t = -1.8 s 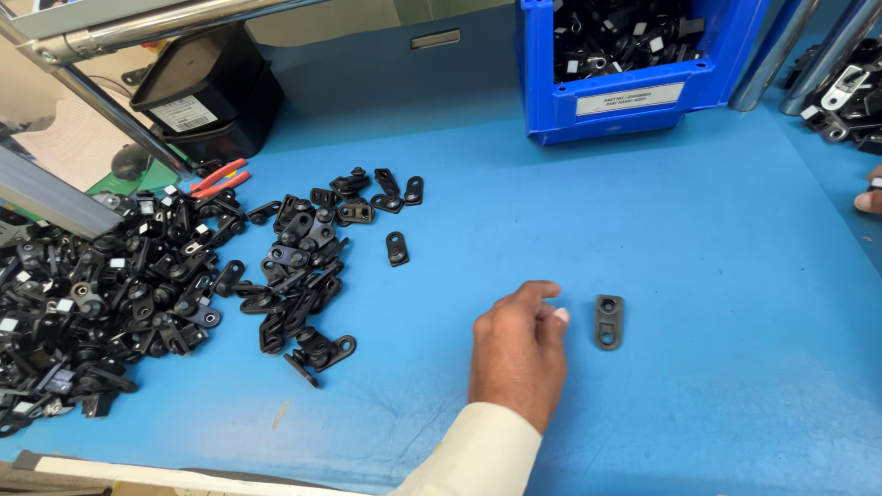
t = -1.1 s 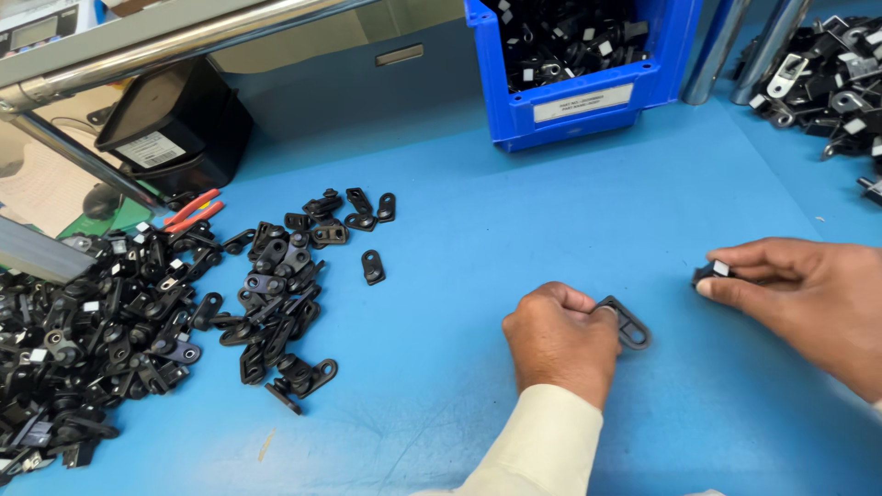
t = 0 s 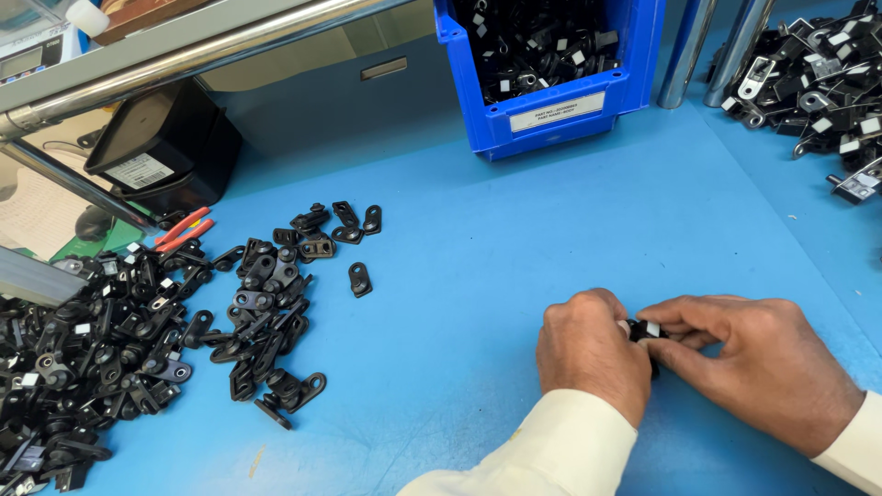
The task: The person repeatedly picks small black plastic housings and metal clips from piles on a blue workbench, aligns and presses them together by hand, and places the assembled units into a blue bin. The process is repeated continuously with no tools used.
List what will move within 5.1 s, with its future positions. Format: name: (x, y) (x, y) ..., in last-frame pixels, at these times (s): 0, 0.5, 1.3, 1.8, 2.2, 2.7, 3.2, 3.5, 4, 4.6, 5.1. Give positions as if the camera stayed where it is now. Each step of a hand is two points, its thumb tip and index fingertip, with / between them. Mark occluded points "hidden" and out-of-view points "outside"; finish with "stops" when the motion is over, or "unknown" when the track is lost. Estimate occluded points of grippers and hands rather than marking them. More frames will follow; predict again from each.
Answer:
black plastic housing: (639, 340) (639, 324) (639, 336) (654, 333) (656, 352) (644, 341) (651, 344) (653, 344) (659, 338) (693, 331) (695, 319)
metal clip with white pad: (646, 329) (648, 314) (652, 325) (649, 326) (652, 346) (643, 344) (650, 340) (653, 340) (655, 336) (695, 334) (695, 323)
left hand: (623, 331)/(623, 329) (631, 330)/(625, 310) (657, 362)/(630, 329) (669, 354)/(650, 316) (666, 366)/(644, 333) (651, 359)/(639, 316) (666, 360)/(647, 325) (659, 363)/(648, 325) (677, 357)/(650, 308) (717, 340)/(676, 325) (708, 318)/(680, 315)
right hand: (652, 345)/(646, 312) (658, 314)/(653, 301) (655, 323)/(658, 318) (672, 335)/(671, 352) (674, 341)/(671, 356) (681, 359)/(674, 340) (676, 350)/(665, 365) (693, 353)/(675, 357) (708, 369)/(693, 368) (728, 326)/(711, 310) (729, 322)/(710, 327)

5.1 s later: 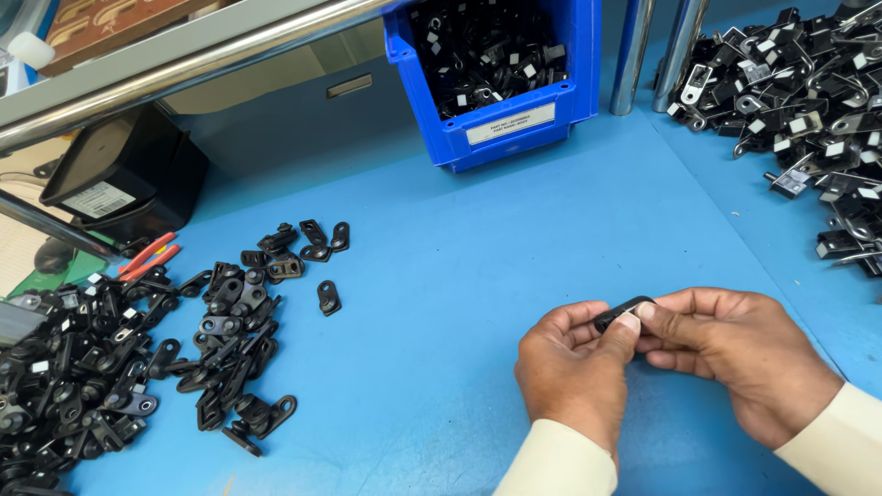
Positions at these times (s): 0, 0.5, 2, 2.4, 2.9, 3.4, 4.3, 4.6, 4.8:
black plastic housing: (328, 298) (328, 298) (326, 286) (411, 284) (558, 319) (567, 324) (598, 346) stops
metal clip with white pad: (791, 182) (791, 182) (791, 182) (774, 178) (677, 214) (674, 224) (611, 322) (608, 326) (607, 330)
left hand: (627, 310)/(607, 308) (603, 309)/(592, 313) (327, 283)/(316, 263) (408, 275)/(397, 263) (535, 309)/(540, 306) (567, 326)/(559, 322) (576, 337)/(573, 341) stops
right hand: (657, 313)/(644, 319) (670, 308)/(660, 296) (737, 282)/(729, 273) (764, 191)/(761, 144) (682, 215)/(675, 193) (678, 238)/(681, 211) (621, 338)/(618, 314) (615, 343)/(616, 322) (615, 347)/(616, 322)

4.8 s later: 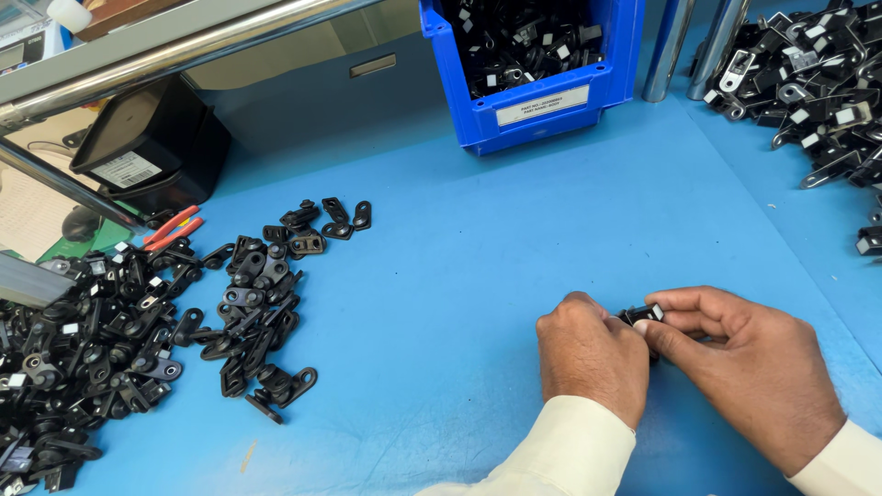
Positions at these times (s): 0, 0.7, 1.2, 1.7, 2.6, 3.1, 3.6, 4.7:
black plastic housing: (631, 325) (634, 326) (640, 314) (633, 320) (652, 306) (672, 326) (649, 315) (619, 298)
metal clip with white pad: (645, 314) (642, 324) (647, 306) (645, 316) (659, 301) (672, 320) (651, 315) (617, 296)
left hand: (608, 320)/(609, 329) (625, 330)/(611, 323) (635, 329)/(620, 319) (629, 330)/(620, 314) (653, 321)/(636, 287) (692, 338)/(661, 299) (660, 333)/(642, 297) (628, 299)/(597, 280)
right hand: (652, 333)/(652, 308) (642, 337)/(638, 315) (650, 316)/(648, 298) (658, 311)/(653, 305) (689, 307)/(677, 305) (686, 305)/(683, 334) (683, 323)/(674, 303) (665, 329)/(657, 301)

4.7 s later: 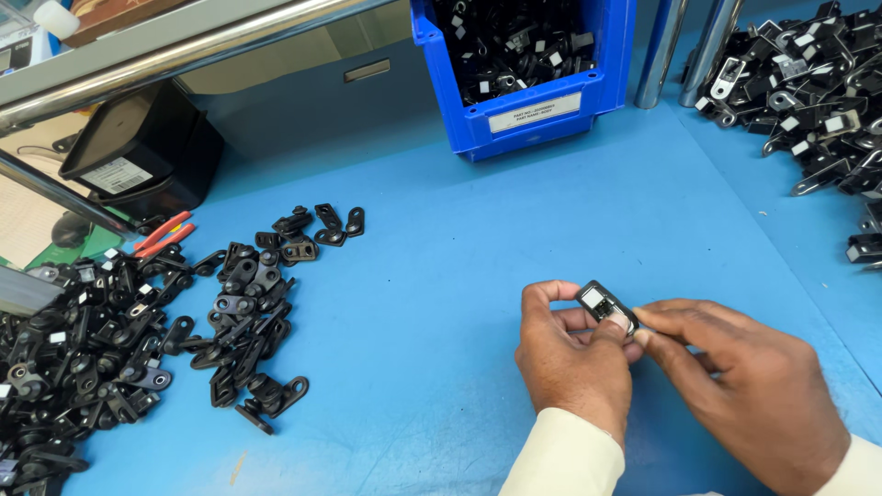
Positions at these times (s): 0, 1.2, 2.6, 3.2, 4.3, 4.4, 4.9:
black plastic housing: (608, 310) (650, 330) (659, 357) (673, 329) (675, 314) (673, 309) (684, 312)
metal clip with white pad: (605, 309) (655, 331) (664, 354) (680, 326) (678, 310) (675, 306) (687, 307)
left hand: (616, 311)/(585, 292) (659, 327)/(638, 317) (665, 350)/(636, 363) (697, 343)/(663, 345) (678, 324)/(654, 324) (672, 313)/(663, 309) (689, 321)/(676, 327)
right hand: (653, 342)/(646, 313) (684, 326)/(671, 336) (734, 339)/(711, 352) (736, 329)/(709, 326) (696, 296)/(680, 291) (701, 289)/(683, 279) (708, 310)/(696, 324)

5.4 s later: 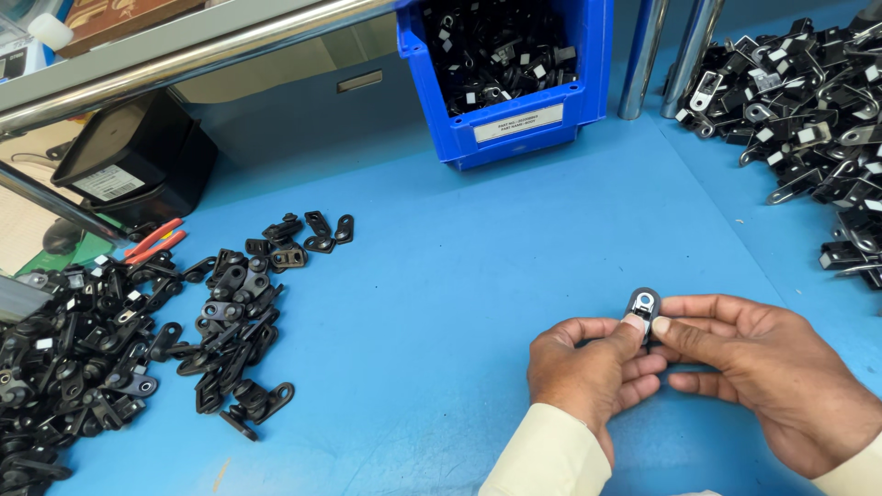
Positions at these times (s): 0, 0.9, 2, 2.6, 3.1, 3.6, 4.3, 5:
black plastic housing: hidden hidden hidden (256, 313) (481, 294) (513, 318) (524, 303) (552, 318)
metal clip with white pad: (797, 183) (797, 183) (797, 183) (797, 183) (784, 181) (750, 172) (669, 273) (643, 294)
left hand: (632, 320)/(629, 330) (632, 338)/(618, 308) (338, 325)/(341, 322) (272, 319)/(246, 314) (466, 303)/(470, 293) (499, 325)/(493, 299) (534, 308)/(513, 308) (533, 313)/(522, 301)
right hand: (676, 327)/(673, 315) (688, 311)/(664, 312) (590, 285)/(577, 280) (611, 332)/(604, 328) (737, 175)/(759, 148) (698, 170)/(710, 155) (638, 289)/(654, 256) (621, 309)/(632, 276)

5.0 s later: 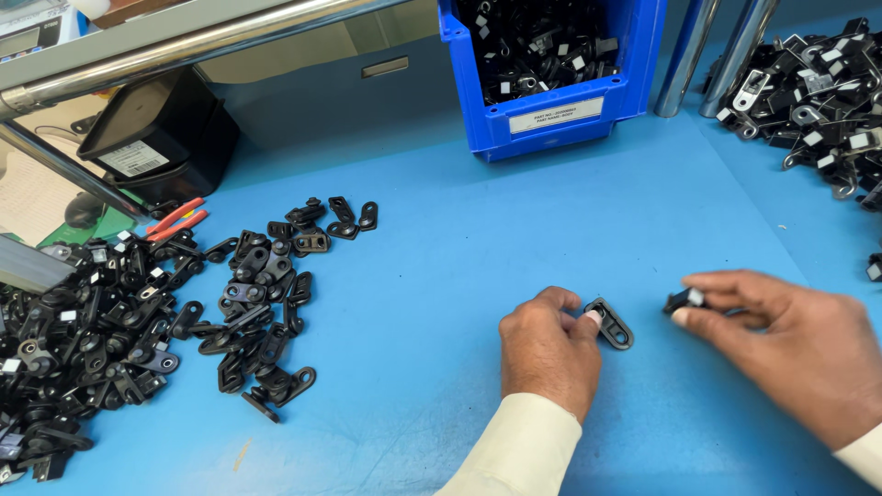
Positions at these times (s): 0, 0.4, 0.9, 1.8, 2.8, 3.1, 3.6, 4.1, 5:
black plastic housing: (609, 325) (609, 322) (646, 332) (650, 322) (669, 315) (676, 315) (698, 324) (687, 335) (689, 338)
metal clip with white pad: (685, 302) (660, 315) (666, 313) (669, 322) (698, 317) (715, 313) (731, 317) (721, 334) (725, 347)
left hand: (590, 319)/(576, 305) (592, 310)/(585, 307) (620, 320)/(622, 334) (647, 326)/(635, 324) (670, 326)/(643, 313) (683, 339)/(652, 295) (726, 340)/(693, 301) (703, 352)/(670, 311) (712, 358)/(679, 318)
right hand: (680, 319)/(691, 285) (652, 332)/(653, 299) (676, 337)/(672, 308) (672, 343)/(661, 308) (702, 312)/(687, 309) (702, 313)/(691, 309) (718, 317)/(710, 340) (716, 320)/(705, 337) (727, 360)/(714, 355)

